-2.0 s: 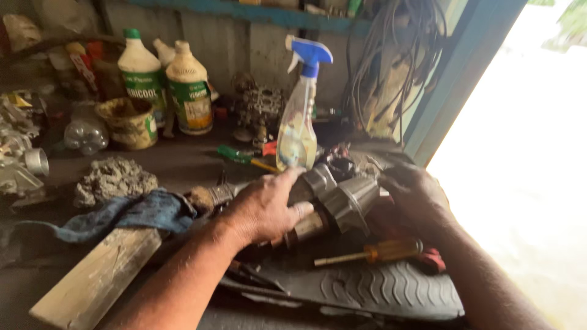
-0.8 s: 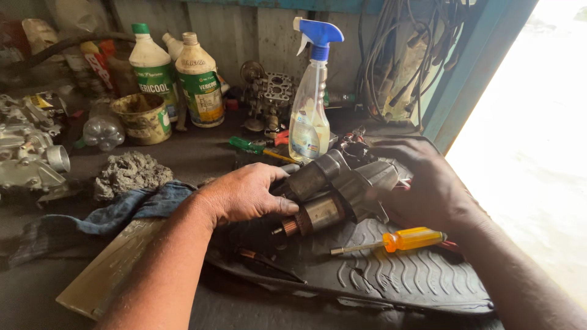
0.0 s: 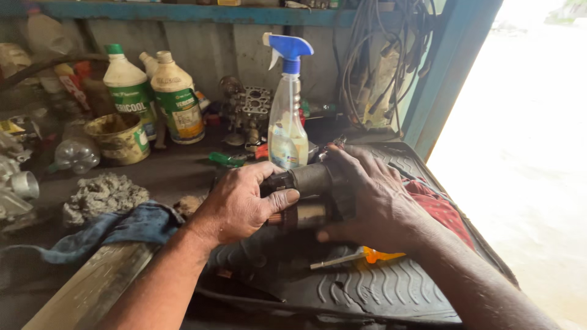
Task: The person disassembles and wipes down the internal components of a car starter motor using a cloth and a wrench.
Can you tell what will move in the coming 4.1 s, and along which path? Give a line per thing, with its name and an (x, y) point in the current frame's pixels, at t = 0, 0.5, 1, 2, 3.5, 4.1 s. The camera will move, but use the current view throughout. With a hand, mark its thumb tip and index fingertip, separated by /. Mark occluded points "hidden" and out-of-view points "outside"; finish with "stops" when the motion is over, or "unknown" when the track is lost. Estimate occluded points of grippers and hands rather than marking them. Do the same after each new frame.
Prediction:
starter motor assembly: (314, 197) (330, 195) (357, 158) (333, 180) (303, 198) (316, 195)
left hand: (299, 194)/(296, 187) (324, 211)/(322, 191) (270, 152)/(277, 124) (346, 176)/(329, 136) (320, 170)/(308, 147) (317, 160)/(317, 145)
right hand: (319, 238)/(330, 141) (320, 228)/(326, 174) (384, 129)/(373, 126) (371, 142)/(347, 158) (323, 200)/(305, 175) (319, 183)/(311, 147)

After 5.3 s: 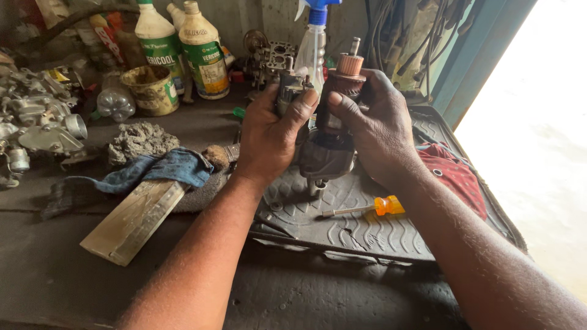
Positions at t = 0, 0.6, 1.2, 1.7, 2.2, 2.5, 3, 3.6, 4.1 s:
starter motor assembly: (323, 128) (324, 128) (323, 130) (323, 135) (324, 132) (321, 135) (321, 140) (314, 139) (311, 137)
left hand: (312, 96)/(314, 93) (311, 96)/(311, 82) (312, 98)/(312, 90) (311, 95)/(311, 89) (306, 97)/(307, 85) (301, 97)/(307, 90) (294, 88)/(309, 92) (287, 85)/(304, 84) (284, 79)/(299, 88)
right hand: (330, 97)/(338, 79) (330, 100)/(337, 76) (332, 103)/(336, 82) (328, 115)/(338, 80) (345, 105)/(343, 75) (332, 119)/(343, 86) (339, 115)/(339, 87) (317, 131)/(353, 97) (312, 120)/(340, 91)

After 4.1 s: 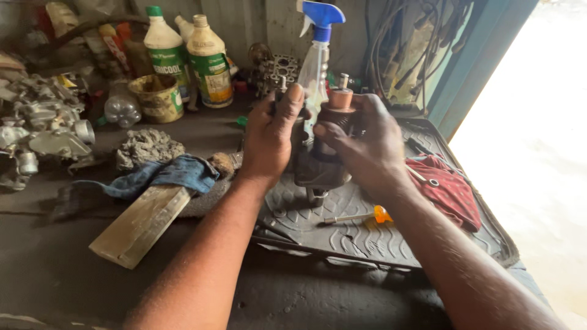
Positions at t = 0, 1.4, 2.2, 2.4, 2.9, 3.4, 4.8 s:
starter motor assembly: (318, 147) (313, 146) (324, 156) (327, 159) (329, 165) (322, 156) (303, 145)
left hand: (295, 91)/(307, 100) (311, 101)/(297, 91) (298, 102)/(307, 101) (299, 99)/(306, 119) (319, 109)/(322, 123) (304, 95)/(309, 110) (304, 123)/(295, 109)
right hand: (320, 131)/(346, 103) (312, 130)/(332, 100) (365, 130)/(361, 104) (370, 136)/(369, 101) (368, 122)/(354, 107) (349, 97)/(339, 76) (317, 92)/(317, 75)

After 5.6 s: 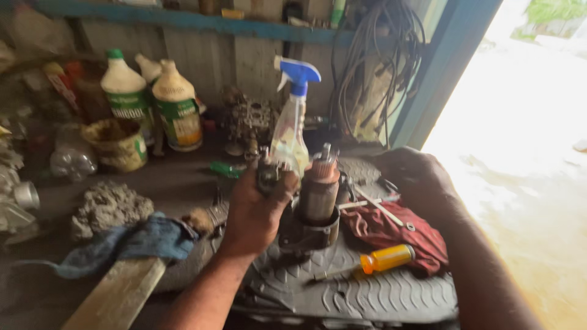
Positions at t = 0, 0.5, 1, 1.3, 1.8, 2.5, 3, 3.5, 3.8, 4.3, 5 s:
starter motor assembly: (307, 204) (319, 201) (325, 194) (325, 194) (326, 203) (307, 199) (309, 200) (322, 205) (320, 203) (308, 208) (279, 182)
red cloth: (399, 235) (405, 235) (410, 247) (414, 240) (434, 238) (395, 239) (376, 263) (373, 199) (423, 204) (376, 248) (294, 249)
left hand: (294, 177)/(298, 163) (309, 198)/(300, 150) (314, 196)/(307, 144) (312, 197)/(309, 149) (314, 207)/(306, 155) (312, 202)/(300, 157) (320, 214)/(312, 164) (310, 208)/(307, 165) (308, 203)/(304, 158) (311, 175)/(305, 157) (281, 160)/(271, 145)
right hand: (387, 167)/(382, 160) (410, 211)/(410, 206) (409, 176)/(403, 169) (406, 196)/(419, 211) (413, 196)/(405, 191) (382, 185)/(366, 171) (327, 204)/(349, 149) (376, 162)/(365, 153) (430, 156)/(415, 145) (318, 212)/(341, 152) (299, 238)/(317, 178)

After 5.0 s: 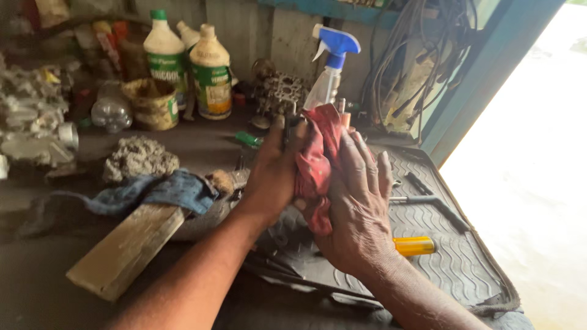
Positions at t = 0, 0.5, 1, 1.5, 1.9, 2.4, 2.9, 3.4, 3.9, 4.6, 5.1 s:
starter motor assembly: (295, 151) (320, 167) (365, 146) (326, 173) (318, 170) (329, 177) (306, 179) (292, 201) (283, 195) (258, 189) (278, 198)
red cloth: (318, 165) (276, 260) (260, 175) (294, 254) (413, 170) (433, 213) (419, 206) (420, 191) (376, 211) (296, 212) (405, 203)
left hand: (301, 127)/(291, 115) (298, 139)/(303, 130) (306, 134)/(322, 130) (304, 137)/(311, 136) (310, 147)/(307, 131) (315, 162)/(311, 146) (285, 127)/(285, 132) (272, 130)/(281, 149) (263, 129)/(276, 143) (264, 133)/(282, 154) (254, 126)/(287, 135)
right hand: (310, 206)/(335, 146) (320, 231)/(324, 214) (314, 210)/(319, 169) (278, 296)/(272, 272) (420, 170)/(414, 147) (367, 173)/(350, 172) (350, 203)/(349, 195) (430, 164)/(392, 138) (333, 199)/(326, 189) (280, 232)/(281, 180) (406, 158)/(395, 151)

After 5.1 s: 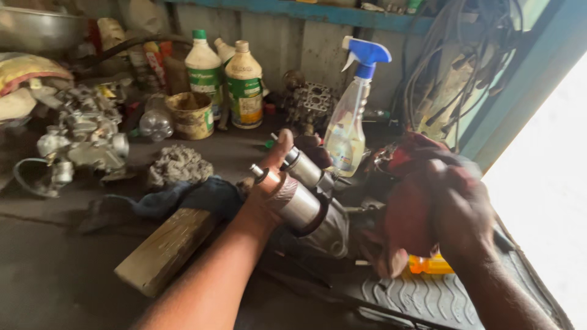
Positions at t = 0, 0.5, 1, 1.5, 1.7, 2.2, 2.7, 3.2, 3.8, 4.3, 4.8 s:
starter motor assembly: (305, 202) (310, 201) (314, 214) (315, 211) (317, 208) (316, 208) (303, 209) (300, 203) (300, 204) (302, 204) (313, 210)
red cloth: (413, 202) (413, 217) (360, 167) (469, 205) (493, 263) (471, 254) stops
silver ring wrench: (437, 191) (437, 191) (437, 191) (437, 191) (437, 191) (404, 200) (397, 212) (416, 196) (407, 195) (405, 175) (395, 178)
left hand: (283, 132)/(314, 140) (286, 130)/(323, 137) (307, 131)/(326, 150) (312, 140)/(341, 139) (308, 140)/(337, 139) (305, 143)/(335, 146) (302, 137)/(326, 146) (291, 129)/(317, 142) (296, 131)/(321, 143) (301, 134)/(326, 144) (320, 140)/(345, 149)
right hand: (438, 164)/(426, 157) (440, 158)/(415, 168) (334, 196)/(321, 163) (485, 162)/(496, 170) (461, 197)/(482, 207) (426, 194)/(417, 182) (408, 214)/(407, 199) (410, 203)/(410, 189) (405, 181)/(410, 147) (398, 171)/(382, 176) (394, 169)/(394, 159)

